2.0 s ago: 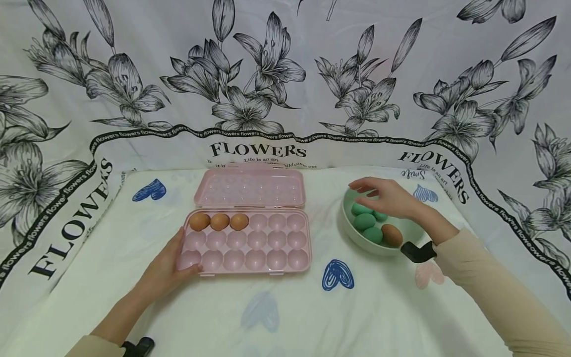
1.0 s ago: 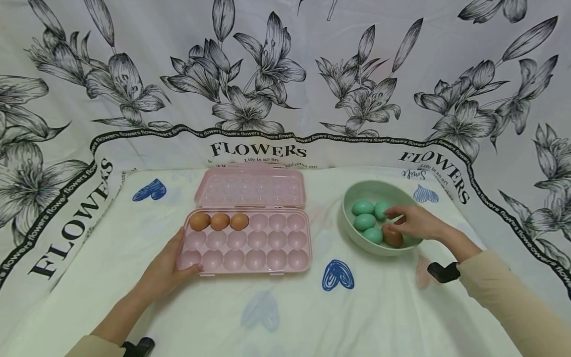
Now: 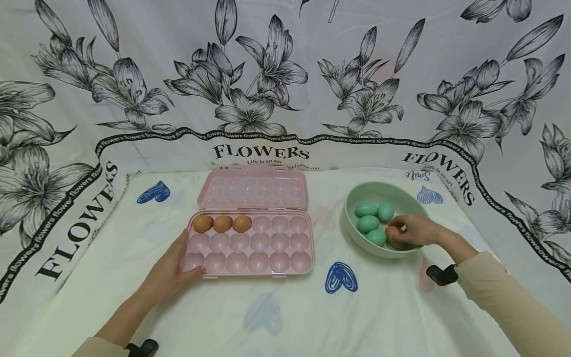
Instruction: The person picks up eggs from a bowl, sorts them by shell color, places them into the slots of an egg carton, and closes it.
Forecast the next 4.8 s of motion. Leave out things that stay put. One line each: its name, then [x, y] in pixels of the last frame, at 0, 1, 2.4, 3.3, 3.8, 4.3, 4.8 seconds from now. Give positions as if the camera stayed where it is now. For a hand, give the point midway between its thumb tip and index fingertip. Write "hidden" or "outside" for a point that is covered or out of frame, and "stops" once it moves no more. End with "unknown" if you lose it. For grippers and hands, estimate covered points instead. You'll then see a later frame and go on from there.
brown egg: [394, 235] [379, 208] [293, 205] [265, 213] [259, 219] stops
right hand: [386, 233] [369, 204] [283, 205] [255, 214] [247, 220] [249, 223] [250, 223]

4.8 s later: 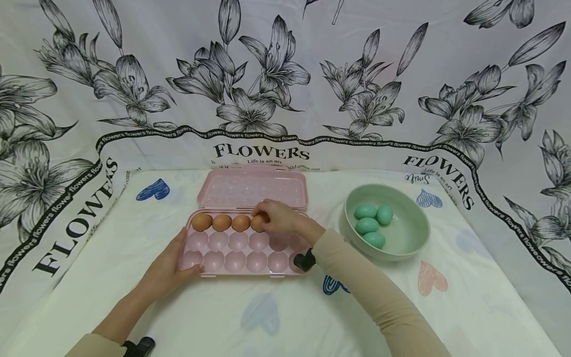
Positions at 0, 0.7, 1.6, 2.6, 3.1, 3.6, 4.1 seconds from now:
right hand: [250, 223] [260, 209] [321, 178] [357, 196] [357, 202] stops

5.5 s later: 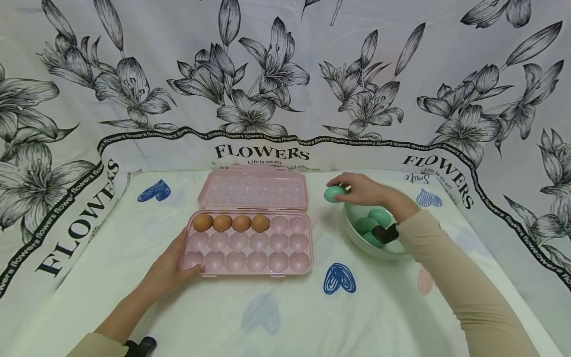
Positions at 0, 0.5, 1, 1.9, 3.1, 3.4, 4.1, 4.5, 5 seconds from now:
green egg: [335, 193] [305, 202] [271, 212] [221, 227] [196, 239] stops
right hand: [325, 193] [294, 202] [260, 214] [208, 231] [183, 243] [185, 241] [193, 233] [211, 202] [254, 180]

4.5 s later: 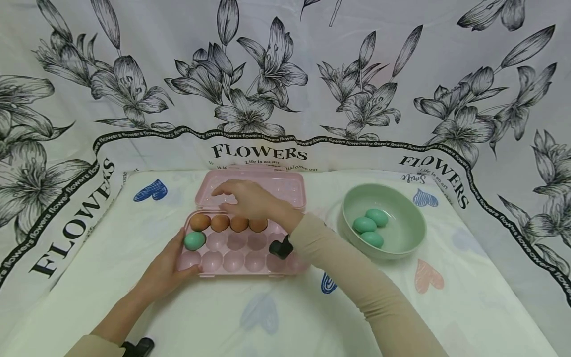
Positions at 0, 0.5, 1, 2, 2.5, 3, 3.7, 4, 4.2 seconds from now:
green egg: [377, 217] [377, 217] [377, 217] [377, 217] [377, 217] [376, 216] [373, 211] [373, 202] [372, 198]
right hand: [208, 202] [252, 180] [312, 172] [363, 196] [364, 209] [366, 213] [363, 209] [363, 200] [361, 196]

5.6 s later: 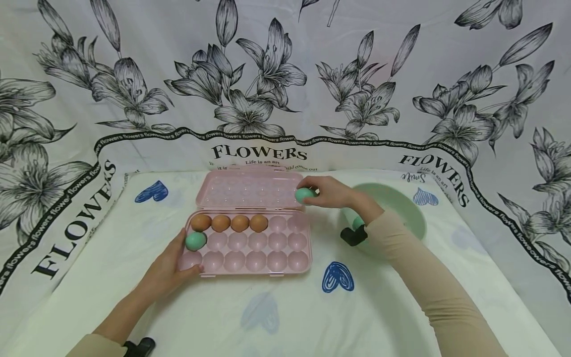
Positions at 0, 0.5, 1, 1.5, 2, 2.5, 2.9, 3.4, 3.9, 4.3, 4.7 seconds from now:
green egg: [305, 195] [279, 207] [252, 218] [228, 226] [217, 234] [213, 239] stops
right hand: [294, 196] [267, 207] [240, 220] [217, 228] [205, 238] [201, 244] [201, 245] [204, 242] [204, 243] [203, 243] [209, 239]

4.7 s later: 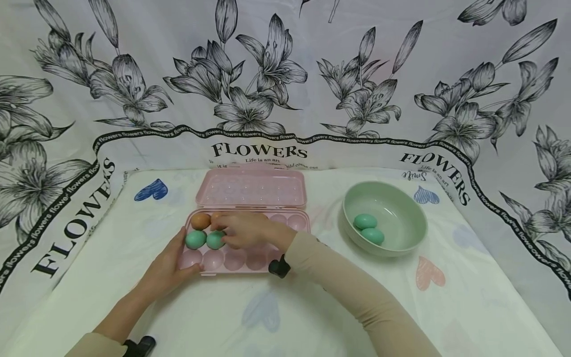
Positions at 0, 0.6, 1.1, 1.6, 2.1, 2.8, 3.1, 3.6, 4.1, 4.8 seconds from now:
green egg: [365, 222] [365, 222] [365, 222] [365, 222] [365, 222] [365, 222] [365, 222] [365, 222] [362, 215] [353, 193]
right hand: [209, 238] [240, 216] [275, 191] [316, 179] [347, 191] [355, 215] [355, 219] [355, 222] [352, 213] [342, 193]

